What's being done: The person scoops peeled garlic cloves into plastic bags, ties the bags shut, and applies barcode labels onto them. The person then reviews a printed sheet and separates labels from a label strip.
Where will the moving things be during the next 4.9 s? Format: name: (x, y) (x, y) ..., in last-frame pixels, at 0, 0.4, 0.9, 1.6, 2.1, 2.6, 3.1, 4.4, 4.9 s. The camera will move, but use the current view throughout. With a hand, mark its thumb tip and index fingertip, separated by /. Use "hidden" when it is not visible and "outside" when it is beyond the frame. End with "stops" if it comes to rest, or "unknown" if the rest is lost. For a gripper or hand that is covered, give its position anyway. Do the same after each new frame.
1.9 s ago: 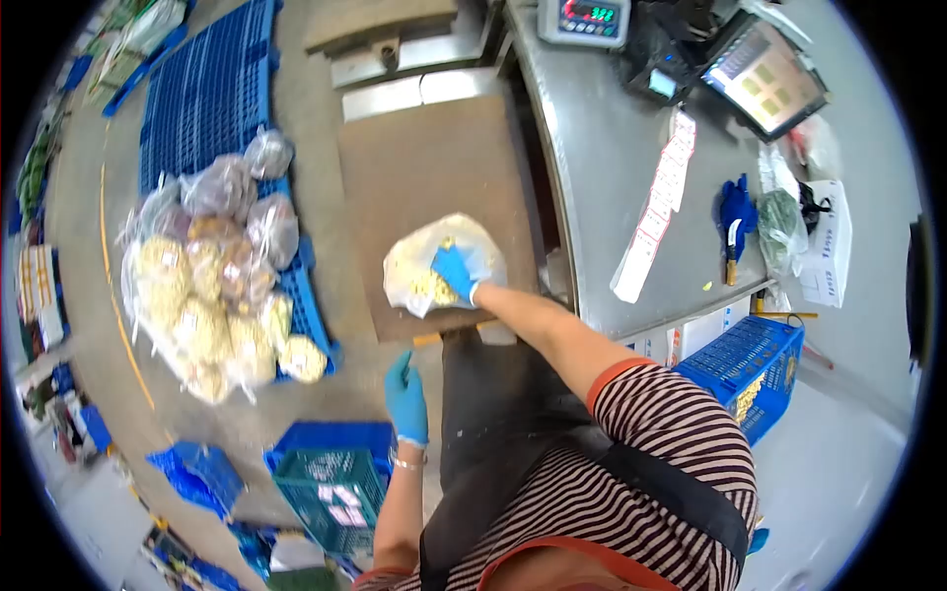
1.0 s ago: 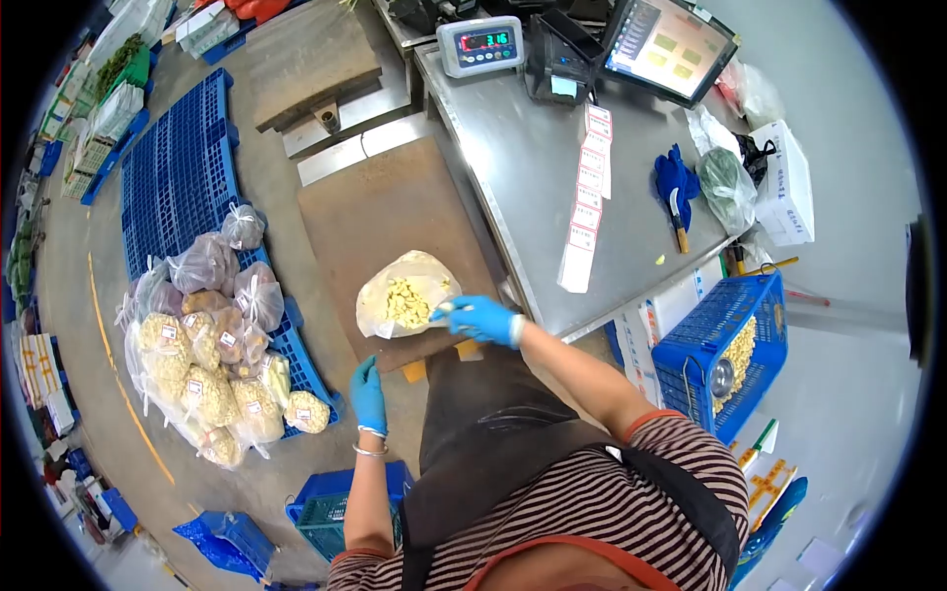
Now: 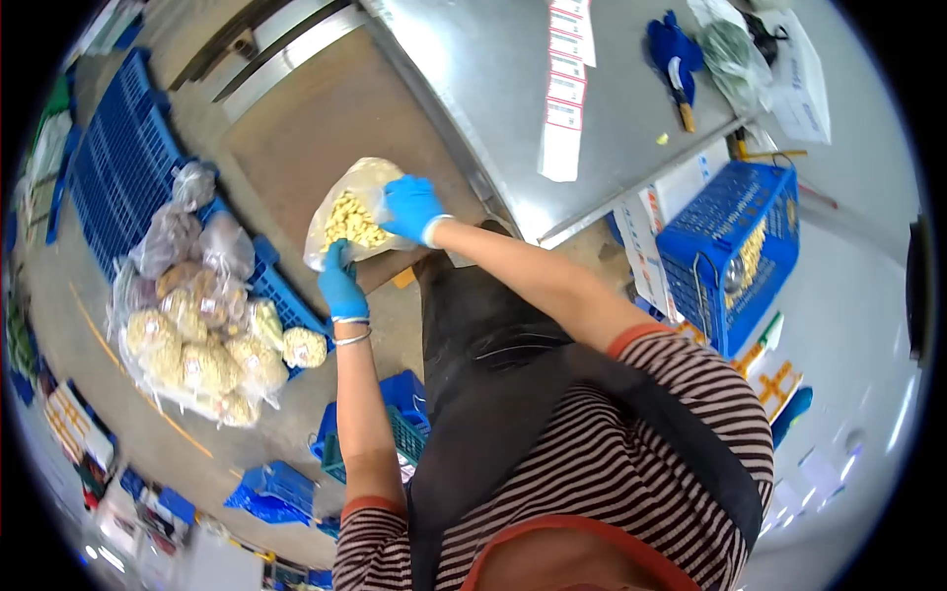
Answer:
large clear plastic bag of peeled garlic: (355, 216) (387, 243) (596, 207) (576, 187) (599, 186) (597, 191) (599, 185) (580, 183) (580, 183)
strip of red-bordered barcode labels: (565, 81) (565, 81) (565, 81) (565, 81) (565, 81) (565, 81) (565, 81) (571, 49) (568, 58)
left hand: (333, 247)/(342, 239) (383, 313)/(338, 255) (628, 261)/(629, 198) (594, 228)/(569, 238) (588, 200)/(594, 180) (623, 205)/(611, 151) (627, 204)/(613, 151) (574, 98)/(557, 100) (556, 91)/(555, 97)
right hand: (383, 222)/(389, 197) (459, 259)/(415, 245) (632, 257)/(629, 251) (622, 148)/(616, 132) (640, 165)/(624, 156) (628, 178)/(612, 163) (618, 202)/(603, 197) (598, 111)/(593, 92) (585, 117)/(581, 106)

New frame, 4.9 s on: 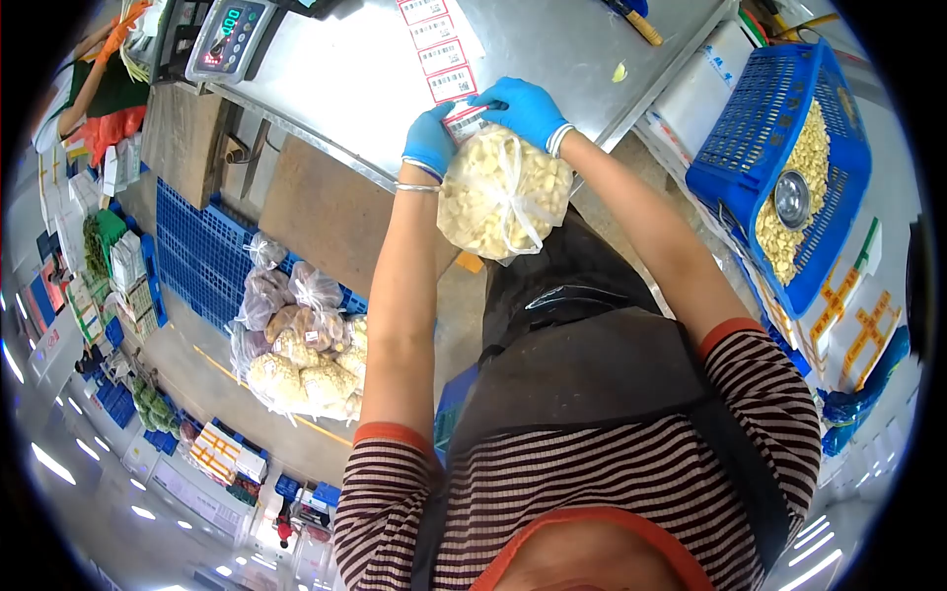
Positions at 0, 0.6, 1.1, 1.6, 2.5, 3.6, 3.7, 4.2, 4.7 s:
large clear plastic bag of peeled garlic: (505, 192) (505, 192) (489, 205) (453, 265) (312, 393) (324, 359) (324, 359) (324, 359) hidden
strip of red-bordered barcode labels: (442, 56) (410, 62) (423, 55) (423, 55) (423, 55) (441, 73) (443, 79) (442, 98) (444, 67)
red-bordered barcode label: (466, 123) (488, 102) (466, 178) (435, 256) hidden hidden hidden hidden hidden
red-bordered barcode label: hidden hidden hidden hidden hidden (467, 110) (467, 116) (461, 134) hidden
left hand: (448, 100)/(461, 99) (437, 102)/(451, 105) (517, 238)/(524, 252) (460, 309)/(479, 327) (324, 392)/(327, 385) (493, 243)/(500, 239) (496, 242)/(502, 238) (487, 192)/(487, 167) (515, 210)/(522, 186)
right hand: (484, 115)/(476, 103) (503, 92)/(495, 90) (454, 149)/(435, 103) (470, 258)/(428, 231) (406, 405)/(400, 382) (484, 134)/(503, 87) (491, 139)/(504, 99) (508, 173)/(526, 125) (617, 196)/(607, 202)

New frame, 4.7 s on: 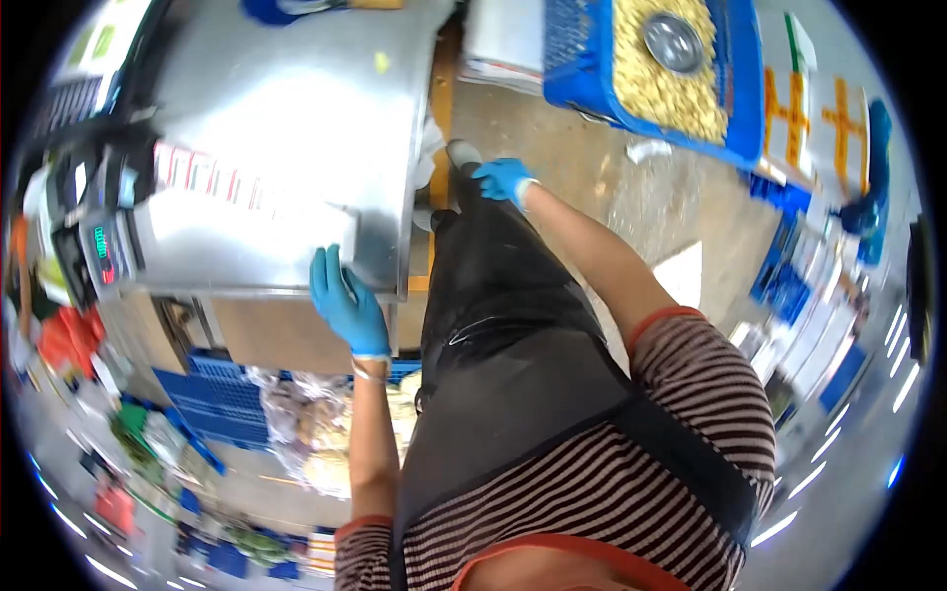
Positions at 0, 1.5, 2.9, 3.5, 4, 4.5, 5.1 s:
small clear plastic bag for garlic: hidden (527, 233) (539, 3) outside outside outside (781, 33)
small steel bowl: (672, 43) (672, 43) (654, 47) (656, 23) (658, 4) outside outside
left hand: (344, 271)/(333, 248) (498, 266)/(493, 265) (520, 8)/outside outside (666, 22)/(653, 22) outside (695, 132)/(662, 85)
right hand: (479, 165)/(476, 176) (562, 243)/(554, 251) (669, 19)/(661, 6) (654, 14)/(640, 18) (687, 9)/outside outside unknown

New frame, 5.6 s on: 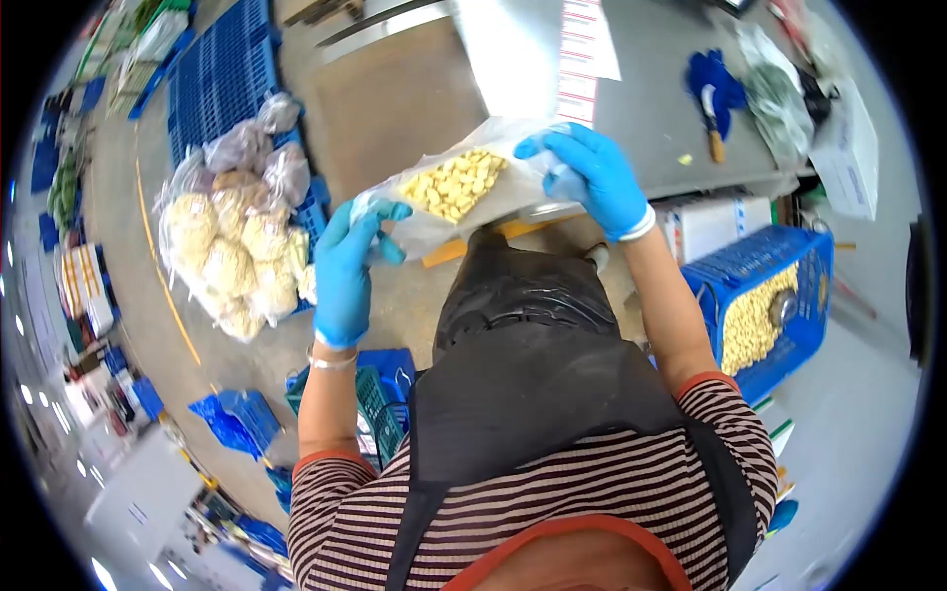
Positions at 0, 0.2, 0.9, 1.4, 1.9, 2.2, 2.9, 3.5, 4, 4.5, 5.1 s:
small clear plastic bag for garlic: (456, 183) (396, 163) (400, 152) (397, 139) (394, 139) (387, 145) (423, 146) (572, 138) (594, 138) (602, 155) (593, 154)
handful of peeled garlic cloves: hidden hidden hidden hidden (401, 165) (432, 185) hidden hidden hidden hidden hidden
left hand: (370, 212)/(390, 203) (349, 190)/(359, 187) (369, 207)/(352, 207) (374, 172)/(374, 174) (382, 176)/(378, 176) (359, 188)/(354, 187) (386, 153)/(394, 155) (465, 174)/(476, 126) (613, 185)/(632, 130) (600, 184)/(593, 187) (601, 208)/(604, 206)
right hand: (555, 147)/(529, 152) (432, 132)/(429, 138) (466, 211)/(467, 207) (398, 160)/(399, 159) (391, 159)/(391, 166) (417, 173)/(406, 177) (764, 254)/(778, 250) (643, 159)/(641, 139) (605, 198)/(598, 179) (624, 127)/(614, 116) (607, 132)/(601, 131)

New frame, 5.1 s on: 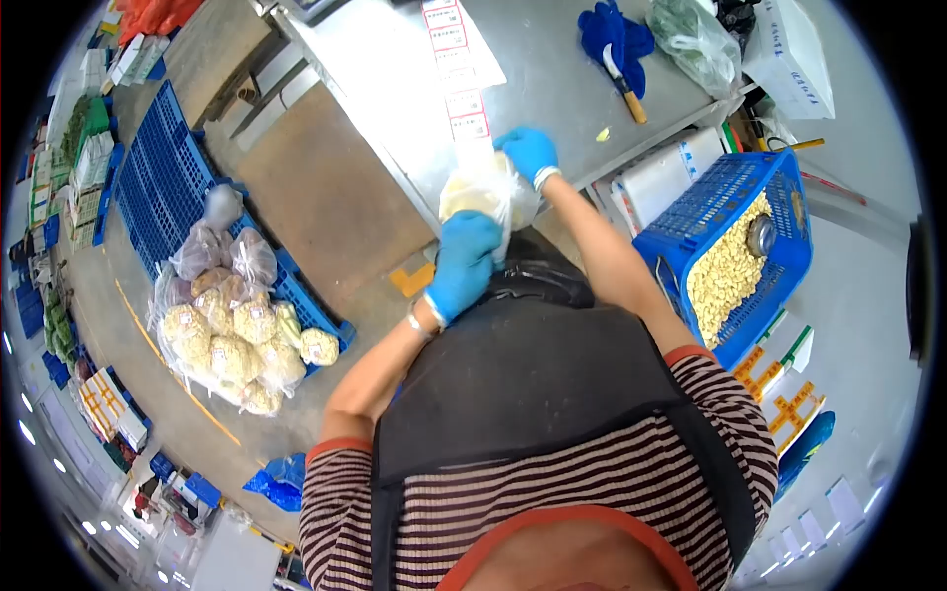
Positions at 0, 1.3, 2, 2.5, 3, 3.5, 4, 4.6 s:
small clear plastic bag for garlic: (482, 192) (486, 182) (484, 182) (490, 177) (490, 177) (490, 177) (483, 172) (472, 179)
strip of red-bordered barcode labels: (459, 81) (459, 81) (459, 81) (441, 73) (448, 65) (452, 96) stops
red-bordered barcode label: (469, 127) (469, 127) (469, 127) (466, 135) (469, 123) (557, 97) (503, 169) (505, 187)
left hand: (495, 258)/(495, 258) (514, 191)/(506, 180) (460, 181)/(458, 180) (456, 122)/(429, 117) (470, 129)/(470, 124) (469, 177)/(460, 147) (449, 125)/(461, 136) (430, 153)/(445, 153)
right hand: (503, 148)/(499, 147) (528, 155)/(521, 147) (514, 147)/(502, 141) (466, 94)/(475, 82) (467, 124)/(466, 115) (567, 94)/(560, 88) (509, 201)/(490, 183) (514, 222)/(495, 183)

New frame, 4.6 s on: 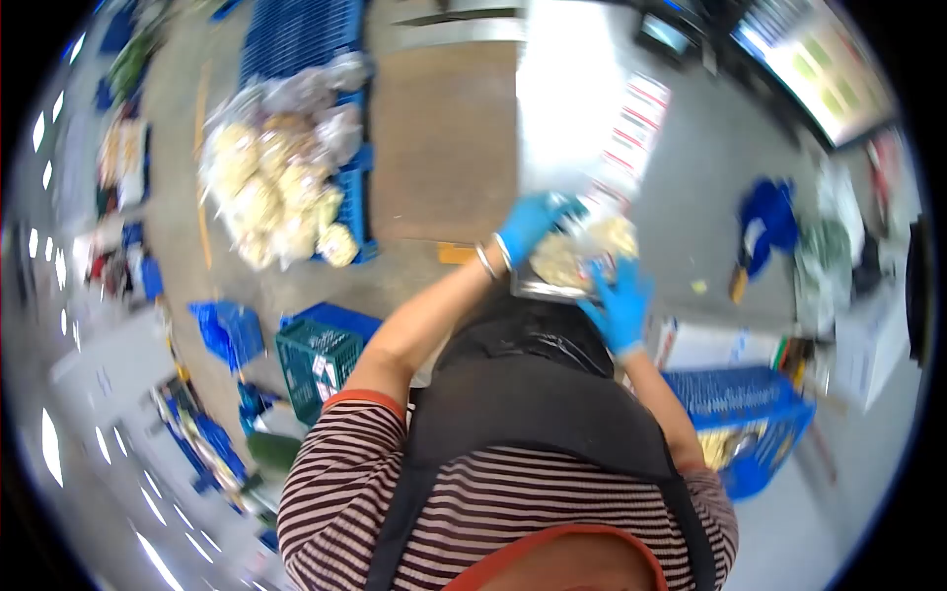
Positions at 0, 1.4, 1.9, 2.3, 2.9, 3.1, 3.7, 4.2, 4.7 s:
empty clear plastic bag: hidden hidden hidden hidden (597, 268) (602, 286) (585, 408) (581, 433) (655, 470)
left hand: (570, 204)/(581, 213) (573, 264)/(594, 238) (600, 285)/(608, 252) (607, 264)/(617, 227) (619, 316)/(646, 310) (621, 316)/(646, 311) (587, 420)/(612, 403) (595, 429)/(587, 423) (649, 351)/(690, 337)
right hand: (584, 304)/(596, 265) (541, 332)/(546, 308) (623, 357)/(632, 341) (614, 351)/(614, 340) (611, 266)/(607, 263) (624, 315)/(608, 317) (617, 417)/(601, 414) (590, 443)/(592, 429) (664, 485)/(670, 483)

